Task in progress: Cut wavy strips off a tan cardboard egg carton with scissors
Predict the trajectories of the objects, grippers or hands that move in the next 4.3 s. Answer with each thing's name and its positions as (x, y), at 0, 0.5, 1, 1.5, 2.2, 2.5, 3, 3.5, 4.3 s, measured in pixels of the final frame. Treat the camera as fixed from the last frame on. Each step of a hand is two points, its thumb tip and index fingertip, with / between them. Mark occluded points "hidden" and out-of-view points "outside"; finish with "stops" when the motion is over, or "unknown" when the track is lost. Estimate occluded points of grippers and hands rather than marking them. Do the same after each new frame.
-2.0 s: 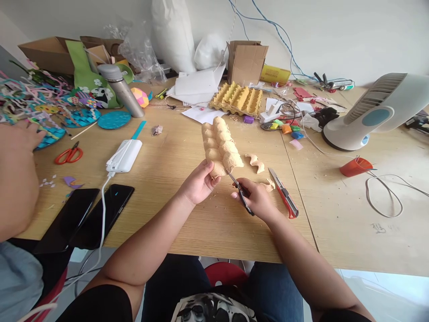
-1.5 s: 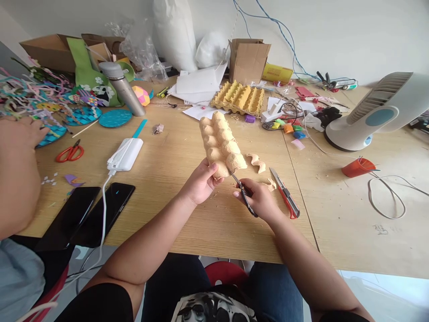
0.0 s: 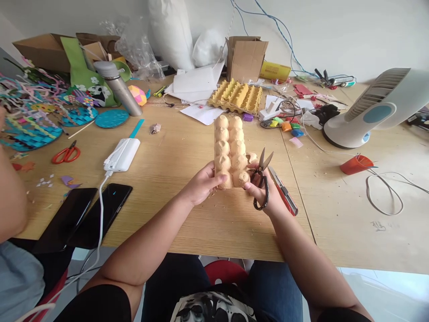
tan cardboard egg carton: (230, 152) (231, 150) (231, 151) (232, 150) (244, 147) (238, 151) (237, 153) (229, 154) (229, 152)
left hand: (227, 175)/(229, 162) (233, 182)/(228, 164) (232, 184)/(229, 165) unknown
right hand: (243, 182)/(248, 168) (236, 186)/(245, 174) (237, 185)/(245, 177) (236, 187)/(245, 176) (242, 180)/(254, 173) (239, 181)/(252, 173) (240, 181)/(251, 173) (241, 179)/(249, 172) (249, 172)/(254, 162)

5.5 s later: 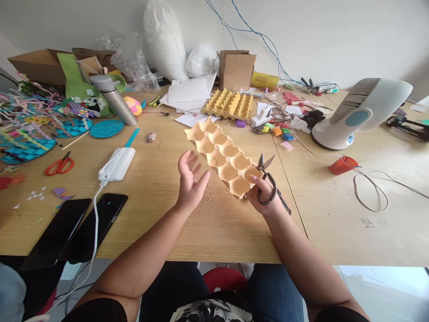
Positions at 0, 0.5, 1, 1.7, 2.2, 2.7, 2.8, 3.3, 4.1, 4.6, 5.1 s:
tan cardboard egg carton: (223, 158) (207, 154) (220, 172) (224, 183) (225, 185) (225, 185) (225, 185) (228, 189) (241, 206) (243, 212) (244, 213)
black-handled scissors: (264, 177) (254, 177) (256, 177) (269, 169) stops
red utility knife: (284, 202) (284, 202) (284, 202) (284, 202) (278, 206) (302, 199) (303, 205) (254, 224) (256, 216) (242, 192) (232, 188)
left hand: (209, 171)/(196, 152) (210, 171)/(208, 163) (213, 178)/(211, 163) (216, 188)/(215, 175) (217, 191)/(216, 180) (227, 203)/(223, 196) (227, 207)/(223, 202) (234, 217)/(233, 213) (241, 236)/(245, 235) (226, 192)/(227, 179) (230, 196)/(228, 181)
right hand: (251, 173)/(241, 166) (244, 182)/(250, 170) (254, 182)/(257, 174) (270, 174)/(273, 169) (283, 181)/(281, 184) (301, 210)/(301, 202) (301, 217)/(298, 208) (263, 245)/(255, 221) (267, 239)/(259, 215) (253, 206)/(246, 187) (249, 204)/(243, 186)

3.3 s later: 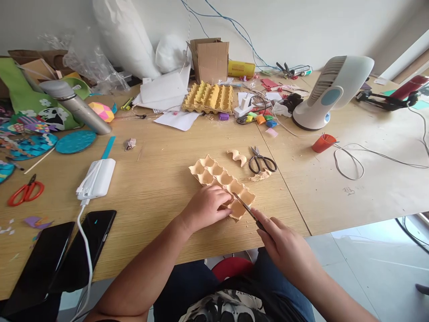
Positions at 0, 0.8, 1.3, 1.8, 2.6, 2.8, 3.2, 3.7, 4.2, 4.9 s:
tan cardboard egg carton: (222, 183) (236, 197) (239, 203) (240, 203) (241, 205) (240, 204) (242, 206) stops
red utility knife: (251, 212) (251, 204) (234, 184) (224, 182) (211, 174) stops
left hand: (232, 209)/(230, 205) (241, 226)/(244, 224) (220, 186)/(219, 174) (224, 190)/(220, 176) (222, 187)/(219, 177) (226, 189)/(225, 188) (229, 201)/(228, 192) (228, 200)/(226, 193) stops
right hand: (263, 230)/(252, 209) (265, 223)/(254, 203) (248, 196)/(239, 178) (244, 194)/(236, 178) (231, 181)/(225, 170) (231, 181)/(226, 170) (233, 185)/(228, 170) (233, 186)/(226, 170) (233, 185)/(226, 170) (235, 189)/(226, 171)

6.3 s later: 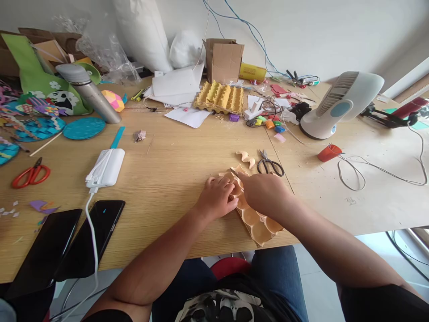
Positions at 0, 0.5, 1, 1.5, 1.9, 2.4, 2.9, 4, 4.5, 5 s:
red utility knife: (236, 174) (236, 173) (235, 174) (242, 178) (242, 178) (240, 178) (244, 183) (240, 182) (242, 182) (244, 185)
right hand: (251, 189)/(238, 171) (248, 189)/(238, 171) (245, 191)/(237, 170) (255, 190)/(245, 176) (253, 190)/(244, 176) (252, 191)/(246, 179) (259, 200)/(249, 181) (258, 203)/(247, 182) (257, 205)/(247, 184) (263, 208)/(249, 185)

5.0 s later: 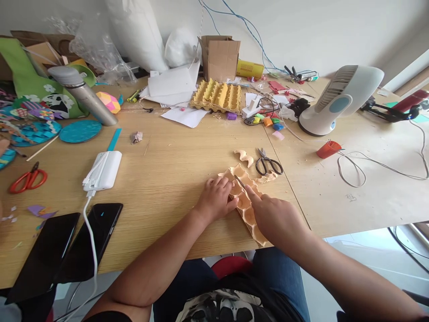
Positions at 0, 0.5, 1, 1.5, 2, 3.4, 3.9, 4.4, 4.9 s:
red utility knife: (242, 184) (242, 184) (248, 193) (247, 193) (243, 191) (236, 184) (237, 185) (239, 188) (241, 191)
left hand: (237, 197)/(234, 186) (236, 197)/(235, 185) (237, 196)/(234, 187) (229, 189)/(228, 187) (230, 187)/(226, 192) stops
right hand: (261, 207)/(247, 185) (264, 209)/(248, 185) (263, 209)/(252, 190) (260, 208)/(251, 191) (257, 212)/(247, 190) (253, 213)/(243, 188) (253, 214)/(242, 189) (254, 216)/(243, 191) (258, 218)/(245, 192)

